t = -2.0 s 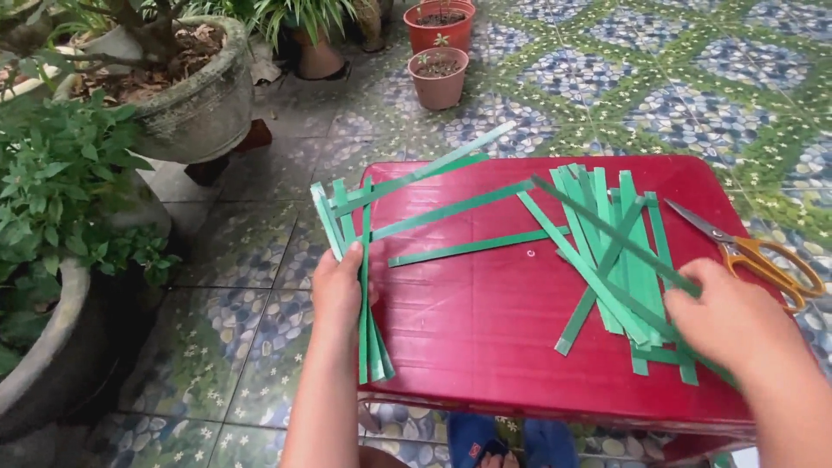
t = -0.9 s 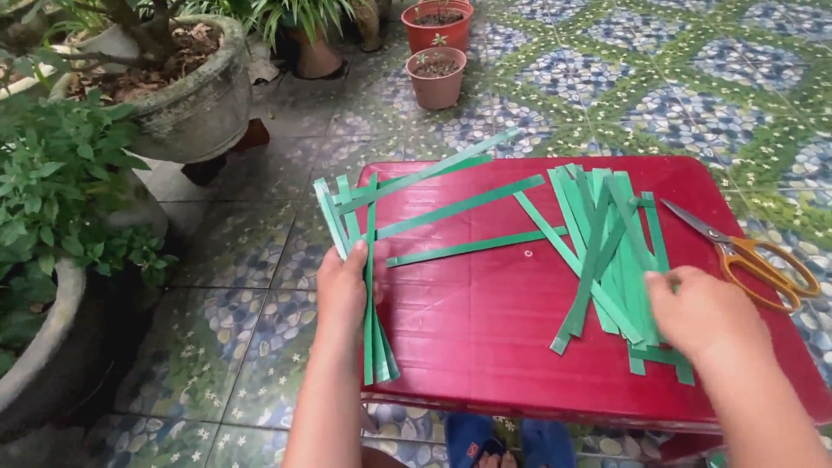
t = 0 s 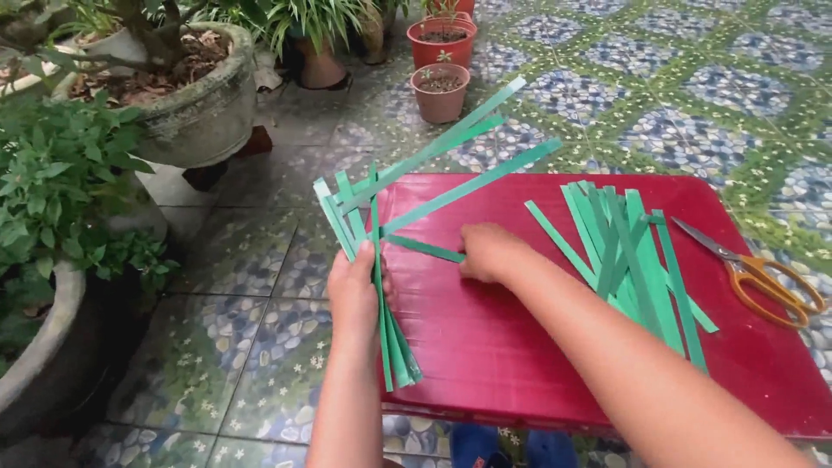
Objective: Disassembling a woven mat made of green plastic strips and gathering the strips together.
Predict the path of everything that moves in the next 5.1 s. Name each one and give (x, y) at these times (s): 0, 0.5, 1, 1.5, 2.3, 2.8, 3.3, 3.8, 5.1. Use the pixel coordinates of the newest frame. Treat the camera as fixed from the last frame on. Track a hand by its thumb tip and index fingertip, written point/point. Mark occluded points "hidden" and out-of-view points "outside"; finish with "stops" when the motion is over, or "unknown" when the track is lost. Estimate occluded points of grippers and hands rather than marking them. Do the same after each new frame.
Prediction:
small woven bunch of green strips: (370, 279) (391, 280) (434, 292) (418, 292) (461, 300) (445, 303) (418, 300) (423, 302) (446, 295)
green plastic strip: (458, 257) (588, 274) hidden hidden hidden hidden hidden hidden hidden
green plastic strip: (468, 189) (498, 202) (574, 257) (636, 250) hidden hidden hidden hidden hidden
green plastic strip: (433, 147) (468, 158) (558, 205) (520, 202) (606, 237) (708, 227) (625, 255) hidden hidden
green plastic strip: (425, 157) (456, 167) (520, 202) (482, 202) (540, 223) (556, 237) (530, 233) (528, 240) (663, 243)
green plastic strip: (380, 279) (398, 280) (444, 296) (428, 292) (473, 306) (455, 311) (428, 307) (432, 309) (455, 299)
left hand: (364, 238)/(374, 260) (384, 233)/(392, 254) (446, 261)/(447, 269) (427, 258)/(432, 260) (480, 274)/(479, 282) (463, 275)/(461, 284) (438, 271)/(438, 281) (445, 269)/(441, 280) (451, 258)/(453, 271)
right hand: (466, 270)/(469, 248) (574, 268)/(589, 270) (646, 255)/(631, 253) (692, 283)/(684, 264) (701, 236)/(683, 230) (787, 244)/(770, 232) (627, 353)/(644, 315) (582, 267)/(575, 248) (681, 280)/(687, 310)

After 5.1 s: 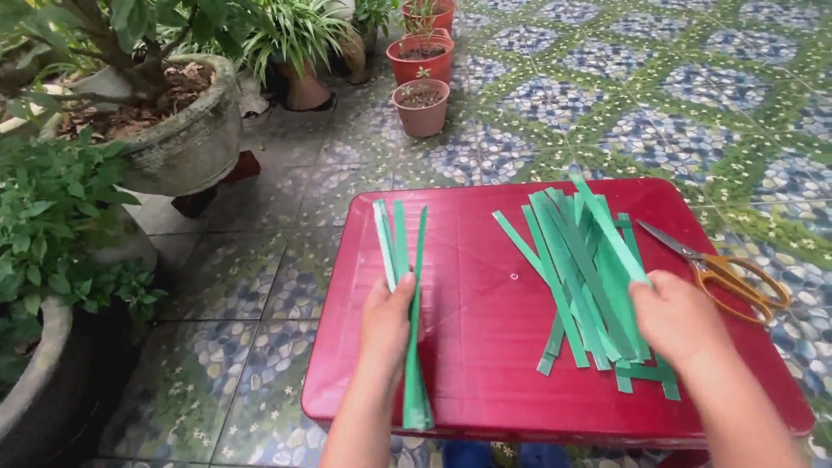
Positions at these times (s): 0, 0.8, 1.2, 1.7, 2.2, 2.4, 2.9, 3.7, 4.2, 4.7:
small woven bunch of green strips: (407, 312) (479, 327) (471, 330) (471, 335) (482, 328) (482, 330) (477, 327) stops
green plastic strip: (416, 315) (497, 330) (584, 282) hidden hidden hidden hidden hidden hidden hidden
green plastic strip: (406, 306) (481, 327) (480, 333) (513, 323) (563, 301) (563, 303) (563, 303) hidden hidden hidden
green plastic strip: hidden hidden hidden hidden hidden hidden (641, 295) (642, 296) (643, 322) (641, 320)
left hand: (411, 274)/(413, 287) (481, 297)/(484, 294) (477, 301)/(482, 291) (479, 300)/(487, 290) (486, 312)/(490, 299) (486, 305)/(478, 279) stops
right hand: (638, 282)/(646, 312) (493, 349)/(503, 368) (595, 295)/(607, 294) (504, 348)/(524, 363) (556, 309)/(567, 311) (571, 302)/(580, 304) (659, 306)/(661, 296) (660, 310)/(665, 329) (643, 320)/(654, 318) (636, 327)/(643, 314)

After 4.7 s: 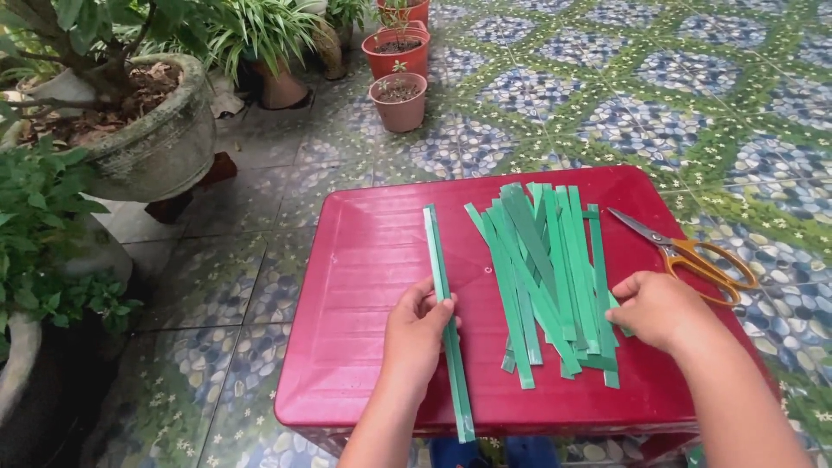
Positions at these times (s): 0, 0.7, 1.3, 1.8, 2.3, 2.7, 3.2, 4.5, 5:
orange-handled scissors: (680, 250) (680, 250) (680, 250) (680, 250) (680, 250) (680, 250) (680, 250) (682, 251) (665, 262)
small woven bunch of green strips: (447, 322) (448, 322) (451, 322) (448, 326) (447, 325) (437, 326) (439, 324) (621, 263) (621, 263)
rectangular frame of green strips: (593, 294) (593, 294) (593, 294) (602, 278) (562, 268) stops
green plastic strip: (614, 307) (610, 303) (597, 295) (616, 252) (602, 245) (454, 321) hidden hidden hidden
left hand: (452, 300)/(445, 275) (450, 301)/(442, 277) (455, 302)/(447, 276) (446, 308)/(440, 286) (445, 305)/(440, 285) (422, 296)/(428, 286) (426, 292)/(431, 281) (456, 303)/(455, 289) (457, 305)/(460, 290)
right hand: (608, 314)/(616, 301) (609, 306)/(610, 284) (604, 308)/(599, 290) (633, 302)/(634, 289) (631, 288)/(616, 281) (498, 364)/(492, 372) (464, 355)/(458, 349) (679, 258)/(690, 248) (661, 275)/(682, 261)

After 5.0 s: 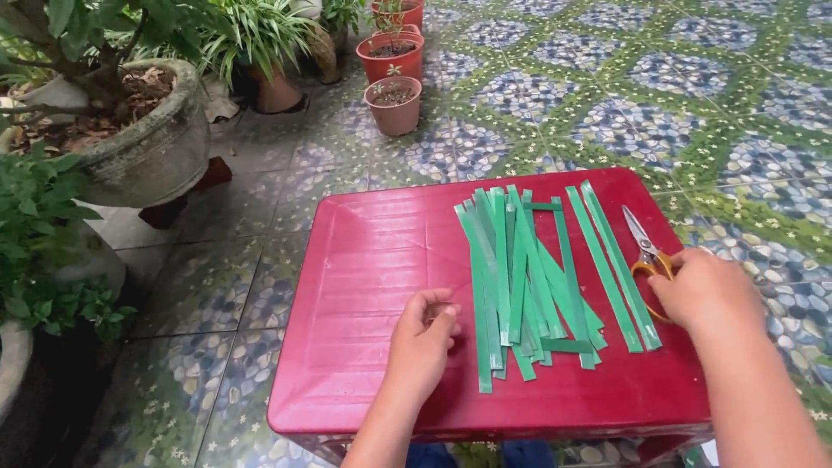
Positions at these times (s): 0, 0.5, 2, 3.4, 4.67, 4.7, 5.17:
large bunch of green strips: (515, 279) (515, 279) (515, 279) (497, 283) (459, 262) (459, 261) (455, 268)
rectangular frame of green strips: (558, 278) (558, 278) (619, 258) (599, 258) stops
left hand: (450, 310)/(453, 295) (462, 318)/(454, 292) (462, 319)/(464, 299) (461, 316)/(453, 294) (426, 318)/(421, 304) (424, 318)/(419, 305) (428, 324)/(415, 316)
right hand: (653, 277)/(675, 264) (537, 286)/(562, 265) (631, 260)/(646, 260) (516, 302)/(521, 279) (497, 309)/(492, 293) (497, 309)/(493, 293) (500, 306)/(499, 289)

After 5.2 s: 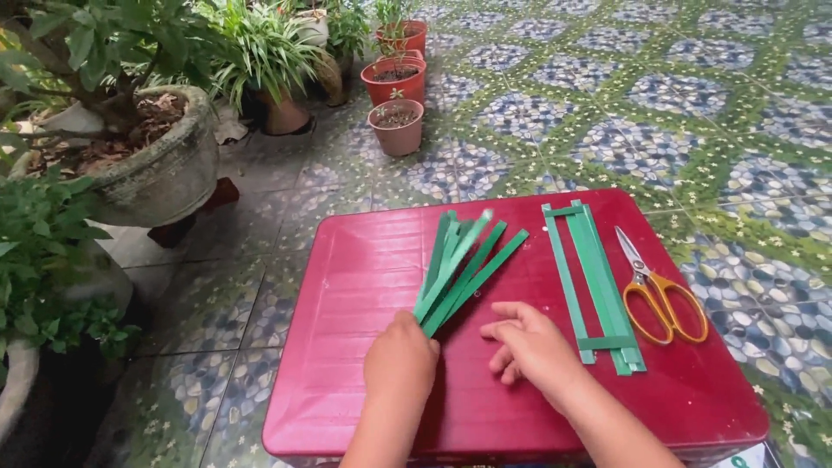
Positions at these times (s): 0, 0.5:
large bunch of green strips: (445, 289) (628, 248)
left hand: (423, 343)/(410, 336) (551, 377)/(531, 319)
right hand: (491, 326)/(492, 308) (530, 277)/(518, 288)

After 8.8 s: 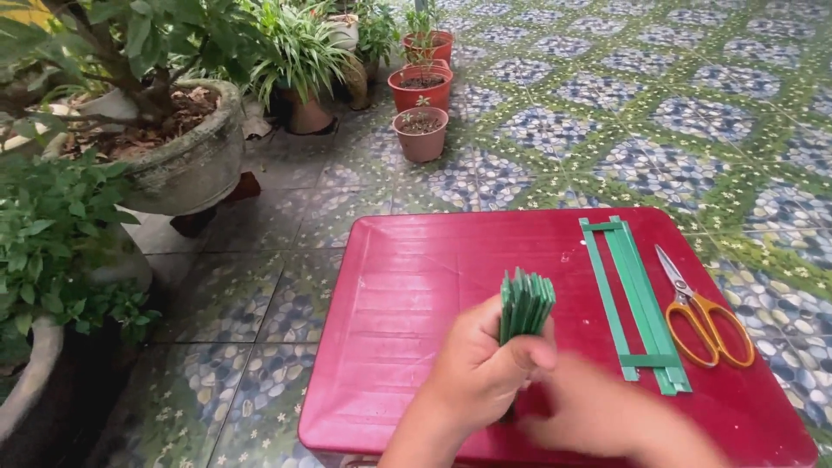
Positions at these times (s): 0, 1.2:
large bunch of green strips: (524, 319) (524, 340)
left hand: (552, 345)/(539, 352) (555, 386)/(530, 391)
right hand: (526, 412)/(509, 403) (402, 254)/(454, 273)

